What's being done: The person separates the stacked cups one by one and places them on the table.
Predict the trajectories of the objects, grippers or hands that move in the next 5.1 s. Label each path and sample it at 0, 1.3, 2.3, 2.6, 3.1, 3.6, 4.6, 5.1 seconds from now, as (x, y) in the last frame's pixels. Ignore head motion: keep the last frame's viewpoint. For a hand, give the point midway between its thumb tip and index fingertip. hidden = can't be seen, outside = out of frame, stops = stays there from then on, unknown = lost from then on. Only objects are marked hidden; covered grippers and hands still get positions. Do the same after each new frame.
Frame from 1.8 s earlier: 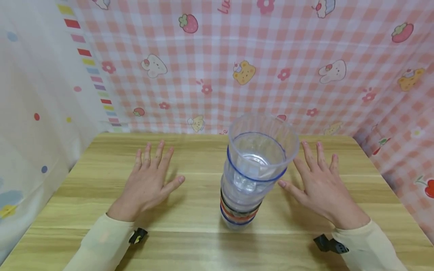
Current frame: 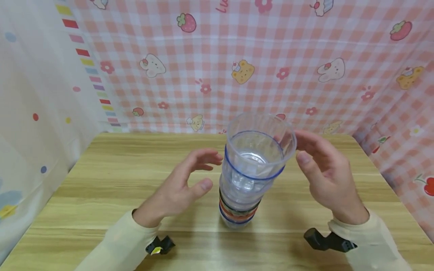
clear plastic cup: (258, 148) (258, 148) (255, 144) (254, 143) (259, 138) (264, 129) (312, 112) (327, 115)
left hand: (215, 163) (243, 163) (246, 159) (245, 159) (244, 158) (245, 159) stops
right hand: (290, 141) (272, 139) (254, 136) (252, 135) (256, 132) (262, 124) (312, 106) (323, 108)

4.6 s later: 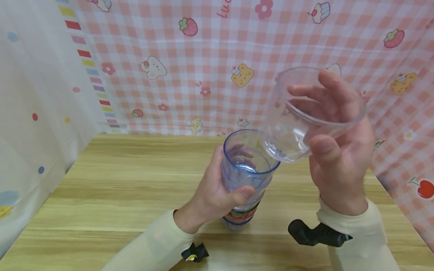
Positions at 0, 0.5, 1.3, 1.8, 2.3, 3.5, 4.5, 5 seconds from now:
clear plastic cup: (310, 114) (325, 118) (317, 128) (314, 131) (312, 137) (312, 146) (308, 154) (307, 155)
right hand: (311, 108) (322, 110) (315, 122) (313, 128) (311, 131) (310, 140) (306, 147) (305, 149)

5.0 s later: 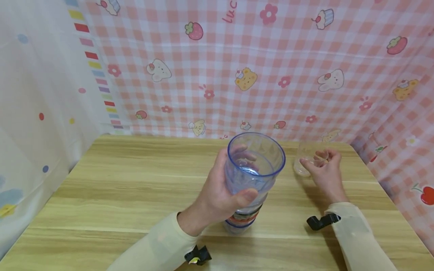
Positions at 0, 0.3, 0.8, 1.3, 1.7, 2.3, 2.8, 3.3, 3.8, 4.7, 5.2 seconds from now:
right hand: (307, 153) (307, 153) (308, 149) (308, 147) (317, 144) (314, 133) (285, 146) (267, 156) (262, 158) (256, 158) (259, 155)

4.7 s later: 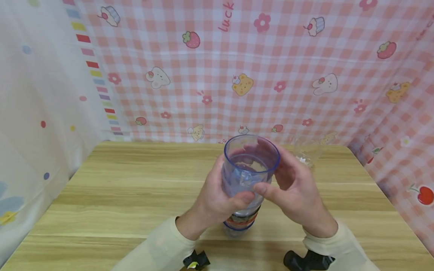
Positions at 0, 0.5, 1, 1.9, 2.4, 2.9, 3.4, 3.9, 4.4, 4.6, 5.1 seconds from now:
blue-rimmed translucent cup: (250, 166) (253, 161) (255, 158) (271, 150) (284, 148) (296, 145) (296, 145) (290, 146) (284, 151) (282, 154) (279, 160)
clear plastic cup: (243, 197) (243, 194) (244, 192) (243, 186) stops
right hand: (252, 160) (254, 157) (257, 154) (273, 145) (284, 143) (297, 139) (297, 141) (290, 143) (282, 148) (280, 151) (280, 155)

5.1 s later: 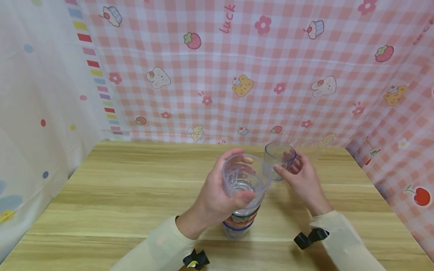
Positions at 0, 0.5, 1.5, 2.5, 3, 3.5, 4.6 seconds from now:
left hand: (247, 167) (247, 167) (247, 168) (246, 167) (247, 167) (246, 168) (246, 179)

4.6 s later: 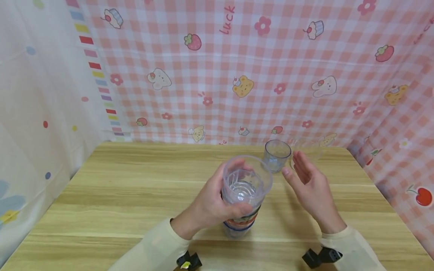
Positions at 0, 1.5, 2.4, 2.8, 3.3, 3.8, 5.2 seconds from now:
left hand: (246, 179) (245, 188) (246, 187) (246, 187) (246, 188) (246, 187) (245, 184)
right hand: (286, 157) (273, 165) (265, 173) (263, 174) (258, 174) (250, 173) (248, 173)

